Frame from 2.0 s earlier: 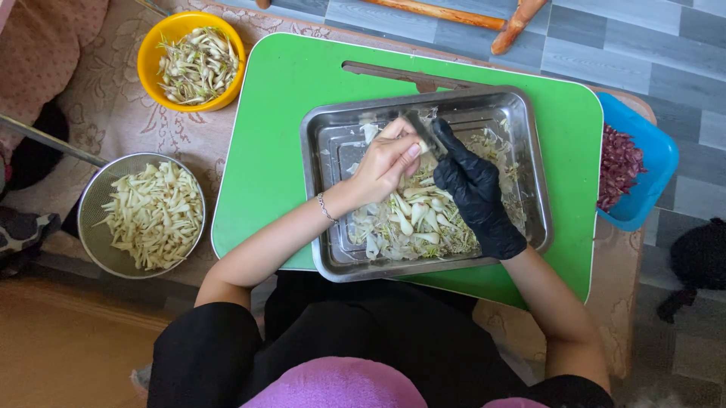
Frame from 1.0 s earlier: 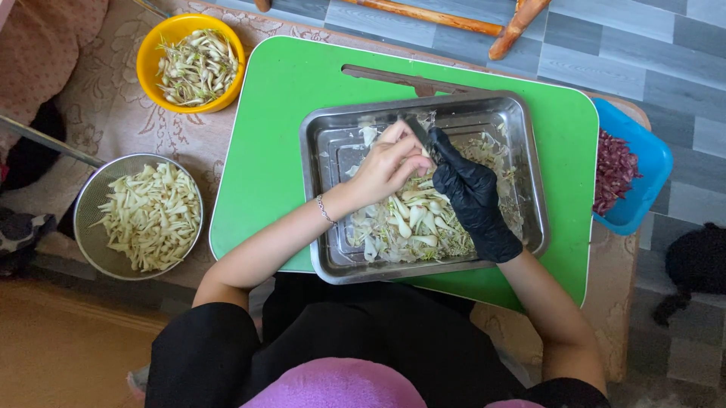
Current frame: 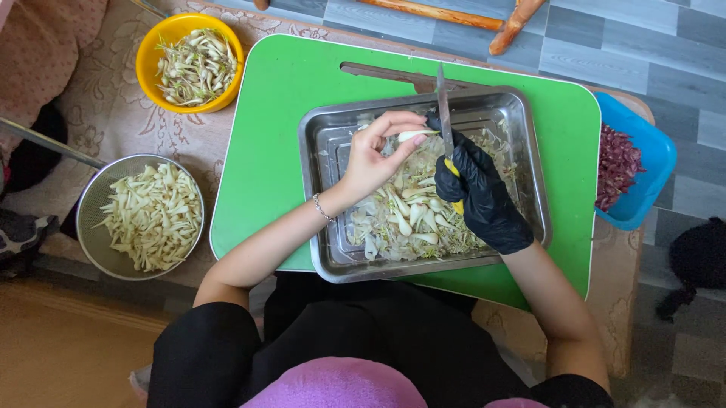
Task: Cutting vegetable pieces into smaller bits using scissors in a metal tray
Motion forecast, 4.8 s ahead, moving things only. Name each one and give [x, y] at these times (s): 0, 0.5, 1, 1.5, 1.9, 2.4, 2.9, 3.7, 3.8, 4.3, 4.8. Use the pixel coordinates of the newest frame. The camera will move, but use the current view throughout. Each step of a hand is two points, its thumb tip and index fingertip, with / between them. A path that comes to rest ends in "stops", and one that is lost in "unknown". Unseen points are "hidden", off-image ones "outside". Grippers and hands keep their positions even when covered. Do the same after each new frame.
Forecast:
yellow-handled knife: [447, 134] [434, 137] [431, 139] [426, 140] [424, 141] [423, 143] [424, 143] [425, 143] [425, 143] [430, 139] [433, 136]
small white shallot bulb: [413, 136] [412, 137] [412, 142] [411, 146] [413, 149] [414, 153] [414, 152] [414, 153] [414, 153] [417, 152] [417, 140]
left hand: [426, 137]/[426, 120] [423, 137]/[423, 133] [422, 141]/[420, 139] [421, 145]/[416, 141] [421, 148]/[416, 145] [423, 154]/[418, 154] [421, 149]/[418, 150] [424, 154]/[420, 151] [424, 153]/[420, 152] [428, 154]/[424, 151] [423, 142]/[425, 136]
right hand: [457, 152]/[436, 127] [445, 156]/[433, 134] [441, 159]/[432, 140] [433, 157]/[428, 136] [439, 160]/[438, 138] [431, 165]/[440, 144] [435, 167]/[441, 140] [435, 159]/[440, 138] [435, 161]/[441, 140] [445, 161]/[444, 150] [442, 160]/[441, 143]

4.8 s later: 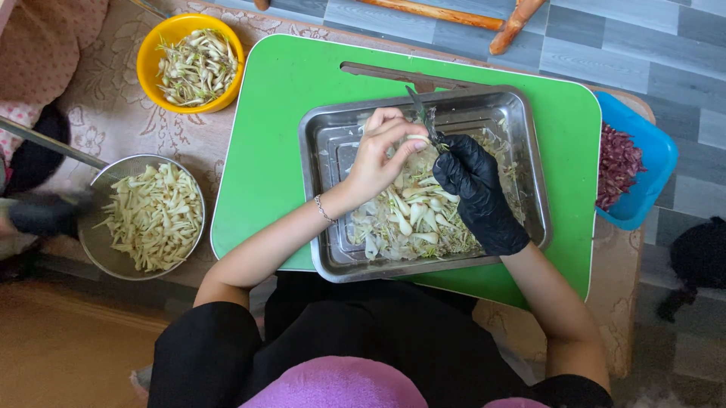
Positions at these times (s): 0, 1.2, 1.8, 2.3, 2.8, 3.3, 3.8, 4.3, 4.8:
yellow-handled knife: [433, 136] [434, 141] [433, 140] [434, 139] [436, 138] [436, 146] [440, 140] [458, 128] [442, 136]
left hand: [423, 142]/[425, 136] [424, 139]/[426, 129] [425, 140]/[425, 133] [425, 141]/[425, 133] [424, 140]/[427, 133] [427, 149]/[421, 135] [423, 149]/[425, 137] [422, 145]/[431, 134] [423, 136]/[419, 120]
right hand: [443, 160]/[441, 143] [442, 159]/[433, 134] [444, 157]/[432, 134] [444, 159]/[431, 137] [448, 154]/[432, 138] [447, 159]/[429, 142] [449, 155]/[435, 137] [461, 139]/[447, 120] [444, 155]/[444, 119]

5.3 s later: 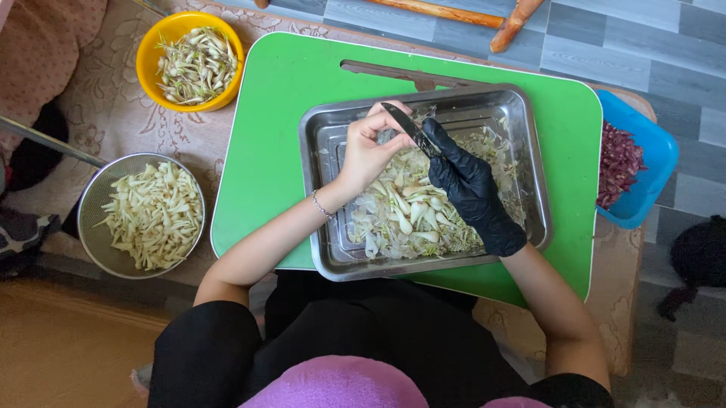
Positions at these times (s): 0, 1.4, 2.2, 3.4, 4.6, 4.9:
right hand: [431, 161]/[432, 128] [439, 151]/[430, 133] [437, 165]/[430, 148] [434, 159]/[426, 138] [445, 152]/[432, 131] [433, 160]/[427, 138]

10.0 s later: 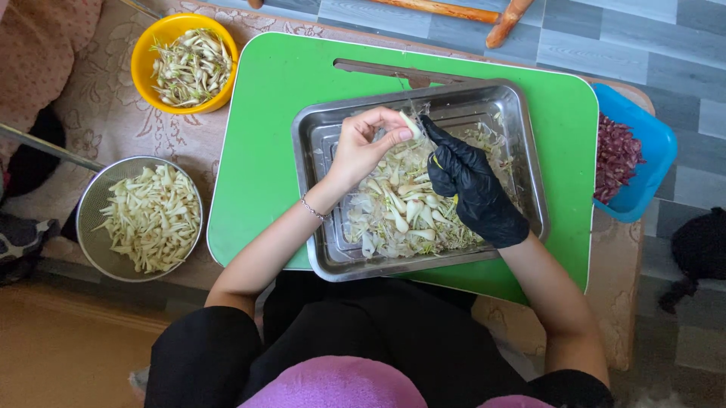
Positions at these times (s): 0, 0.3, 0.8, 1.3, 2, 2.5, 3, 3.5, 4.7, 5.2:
yellow-handled knife: [424, 135] [430, 133] [426, 135] [435, 128] [432, 129] [433, 125] [432, 129] [441, 119] [448, 118] [425, 128]
small white shallot bulb: [410, 126] [413, 123] [410, 120] [412, 119] [411, 115] [408, 118] [417, 122] [415, 118] [406, 110] [409, 116]
left hand: [418, 134]/[415, 123] [415, 129]/[417, 117] [416, 131]/[418, 112] [412, 128]/[420, 108] [413, 119]/[417, 109] [403, 115]/[405, 106] [414, 128]/[422, 123] [404, 120]/[409, 112] [396, 113]/[397, 103] [402, 117]/[404, 107]
right hand: [438, 149]/[422, 127] [442, 148]/[424, 131] [438, 148]/[421, 131] [446, 142]/[427, 131] [447, 141]/[425, 137] [447, 136]/[427, 140] [443, 144]/[428, 125] [454, 131]/[435, 139] [467, 128]/[456, 162] [437, 151]/[439, 116]

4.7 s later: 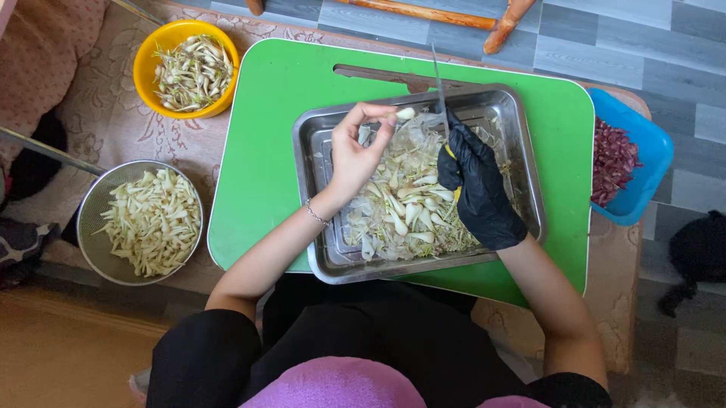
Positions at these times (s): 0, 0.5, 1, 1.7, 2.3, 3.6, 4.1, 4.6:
yellow-handled knife: [446, 122] [423, 132] [422, 133] [424, 128] [427, 129] [419, 133] [422, 127] [428, 119]
small white shallot bulb: [404, 114] [407, 121] [408, 129] [412, 133] [416, 135] [405, 129] [409, 128] [411, 126]
left hand: [395, 117]/[395, 107] [401, 121]/[402, 112] [407, 129]/[409, 121] [413, 135]/[414, 126] [414, 141]/[415, 131] [402, 129]/[403, 122] [402, 131]/[409, 120] [404, 122]/[413, 114]
right hand: [465, 132]/[454, 165] [435, 155]/[437, 120] [436, 160]/[433, 131] [438, 157]/[433, 137] [435, 151]/[436, 133] [428, 154]/[428, 122] [438, 153]/[431, 141] [440, 150]/[437, 132]

